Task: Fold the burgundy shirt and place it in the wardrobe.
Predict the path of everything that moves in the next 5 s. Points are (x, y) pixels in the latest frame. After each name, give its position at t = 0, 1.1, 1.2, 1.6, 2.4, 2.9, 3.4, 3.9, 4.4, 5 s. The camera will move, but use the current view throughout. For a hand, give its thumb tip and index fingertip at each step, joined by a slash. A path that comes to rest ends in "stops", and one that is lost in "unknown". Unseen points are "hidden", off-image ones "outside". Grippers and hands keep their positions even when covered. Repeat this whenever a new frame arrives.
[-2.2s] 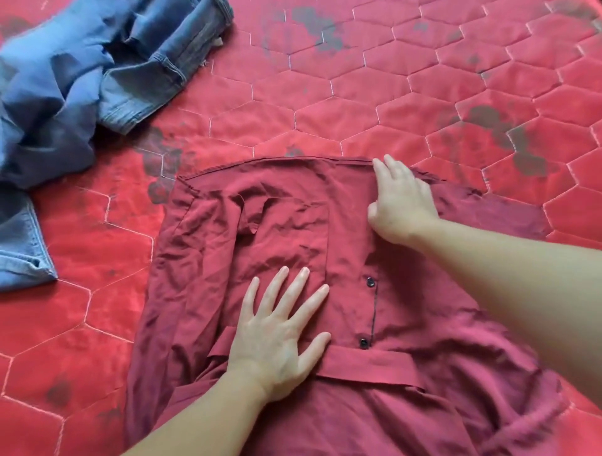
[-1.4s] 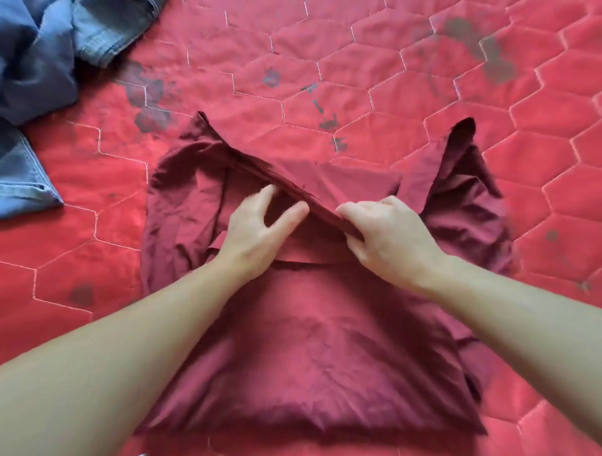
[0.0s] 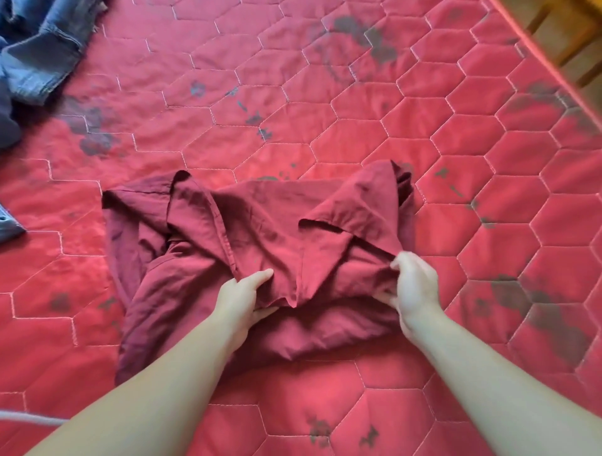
burgundy shirt: (263, 263) (263, 269) (265, 269) (257, 270) (269, 267) (240, 279) (223, 280) (242, 276) (262, 287) (263, 285)
left hand: (273, 274)/(270, 272) (312, 284)/(297, 286) (318, 289)/(302, 292) (292, 283)/(286, 283) (206, 266)/(211, 264) (121, 275)/(165, 273) (124, 295)/(128, 288) (108, 304)/(108, 299) (142, 355)/(138, 358) (129, 358)/(121, 370)
right hand: (390, 260)/(390, 265) (447, 293)/(434, 296) (425, 274)/(427, 294) (401, 308)/(398, 305) (221, 263)/(227, 262) (150, 201)/(166, 195) (157, 345)/(135, 326) (249, 295)/(245, 287) (325, 341)/(319, 308) (361, 320)/(361, 317)

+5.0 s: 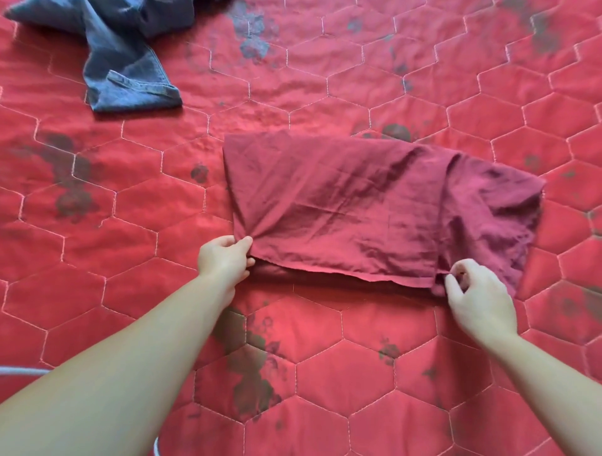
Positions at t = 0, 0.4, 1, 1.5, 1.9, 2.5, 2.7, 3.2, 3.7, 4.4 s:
burgundy shirt: (381, 214) (377, 214) (389, 215) (469, 197) (458, 222) (460, 224) (464, 221) (454, 232) (453, 236) (463, 230)
left hand: (249, 235)/(246, 240) (253, 239)/(241, 235) (285, 243)/(275, 218) (494, 269)/(489, 231) (428, 252)/(429, 220) (447, 275)/(443, 222) (449, 272)/(438, 220) (436, 171)/(434, 142) (427, 144)/(411, 153) (452, 243)/(449, 209)
right hand: (450, 278)/(452, 275) (468, 273)/(475, 250) (306, 230)/(317, 211) (477, 202)/(448, 204) (485, 248)/(484, 250) (512, 201)/(521, 215) (552, 186)/(561, 208) (489, 162)/(487, 154) (500, 154)/(510, 179) (501, 230)/(508, 201)

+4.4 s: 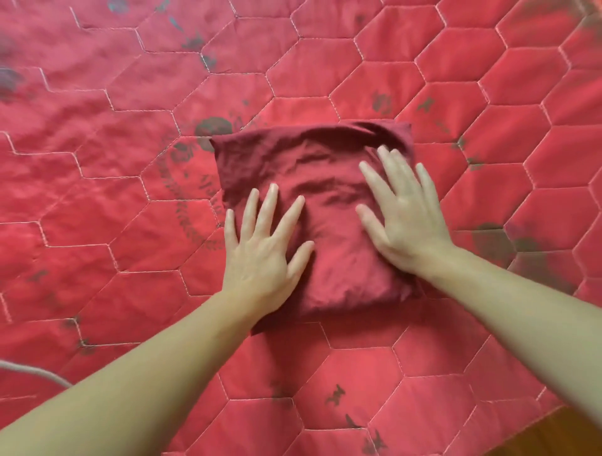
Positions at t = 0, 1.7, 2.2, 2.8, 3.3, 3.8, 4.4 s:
burgundy shirt: (322, 221) hidden (468, 331) (400, 293) (403, 272) (396, 272) (394, 273)

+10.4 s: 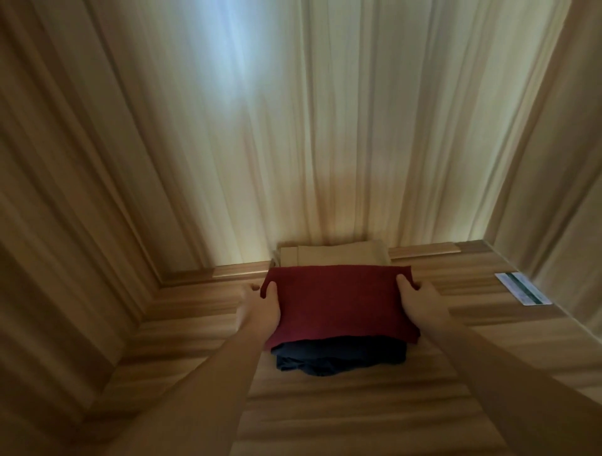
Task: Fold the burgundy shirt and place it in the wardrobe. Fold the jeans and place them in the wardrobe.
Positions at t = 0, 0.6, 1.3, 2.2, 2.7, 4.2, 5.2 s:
left hand: (270, 279)/(261, 287) (348, 373)/(352, 315) unknown
right hand: (399, 272)/(407, 287) (487, 395)/(521, 342) unknown

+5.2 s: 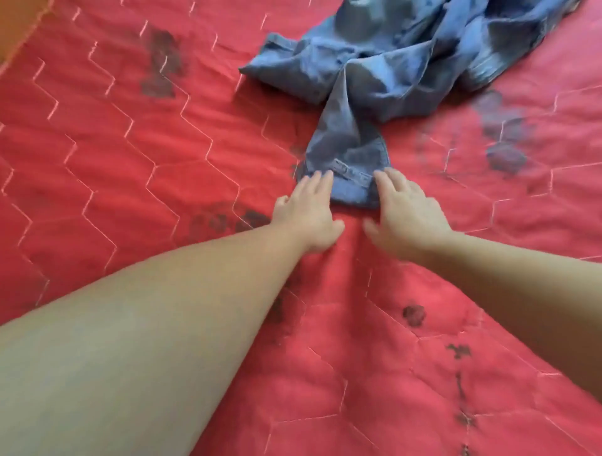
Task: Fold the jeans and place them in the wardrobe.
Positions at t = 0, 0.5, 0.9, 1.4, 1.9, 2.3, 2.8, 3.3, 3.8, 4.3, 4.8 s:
blue jeans: (400, 61) (440, 68) (434, 130) (383, 212) (348, 281) (356, 293) (424, 273) (438, 280) (520, 301) outside hidden
left hand: (342, 218)/(328, 168) (340, 221)/(332, 220) (347, 321)/(367, 271) (248, 360)/(268, 303) (312, 336)/(331, 321) (422, 265)/(446, 233) outside/(485, 386) outside unknown
right hand: (366, 219)/(376, 183) (359, 321)/(367, 327) (295, 449)/(303, 444) (327, 319)/(326, 328) (392, 383)/(395, 315) (471, 327)/(471, 348) outside outside/(600, 410) unknown

